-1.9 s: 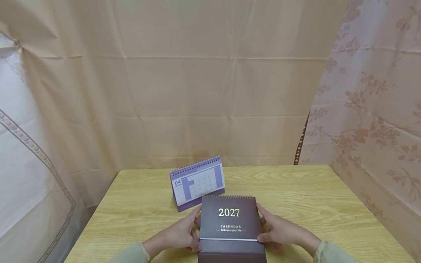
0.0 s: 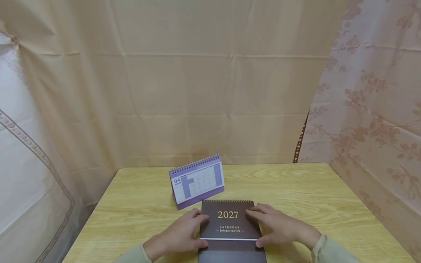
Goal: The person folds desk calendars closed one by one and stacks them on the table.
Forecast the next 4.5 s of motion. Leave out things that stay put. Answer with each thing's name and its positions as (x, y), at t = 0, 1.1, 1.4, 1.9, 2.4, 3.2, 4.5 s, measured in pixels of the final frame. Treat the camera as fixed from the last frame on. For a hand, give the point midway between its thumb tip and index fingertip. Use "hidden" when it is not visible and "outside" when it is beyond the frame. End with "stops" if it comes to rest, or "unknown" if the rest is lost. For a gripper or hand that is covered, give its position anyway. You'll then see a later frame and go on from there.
left hand: (209, 229) (210, 239) (211, 239) (211, 239) (207, 237) (192, 209) (169, 173)

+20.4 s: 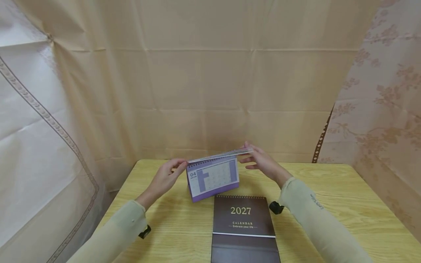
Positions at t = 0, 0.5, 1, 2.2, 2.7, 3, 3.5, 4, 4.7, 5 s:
left hand: (189, 163) (189, 165) (189, 169) (188, 178) (188, 179) (188, 179) (187, 183) (188, 188) (192, 191) (195, 191)
right hand: (243, 147) (243, 151) (242, 158) (241, 167) (240, 168) (239, 168) (238, 170) (241, 168) (241, 168) (238, 173)

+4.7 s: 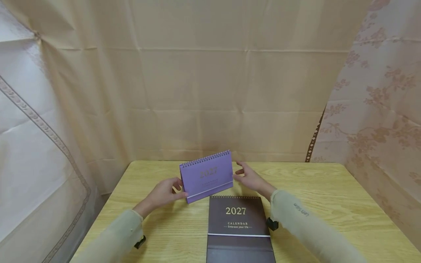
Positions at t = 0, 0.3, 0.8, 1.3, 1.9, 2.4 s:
right hand: (236, 168) (232, 173) (230, 177) (230, 177) (230, 177) (233, 174)

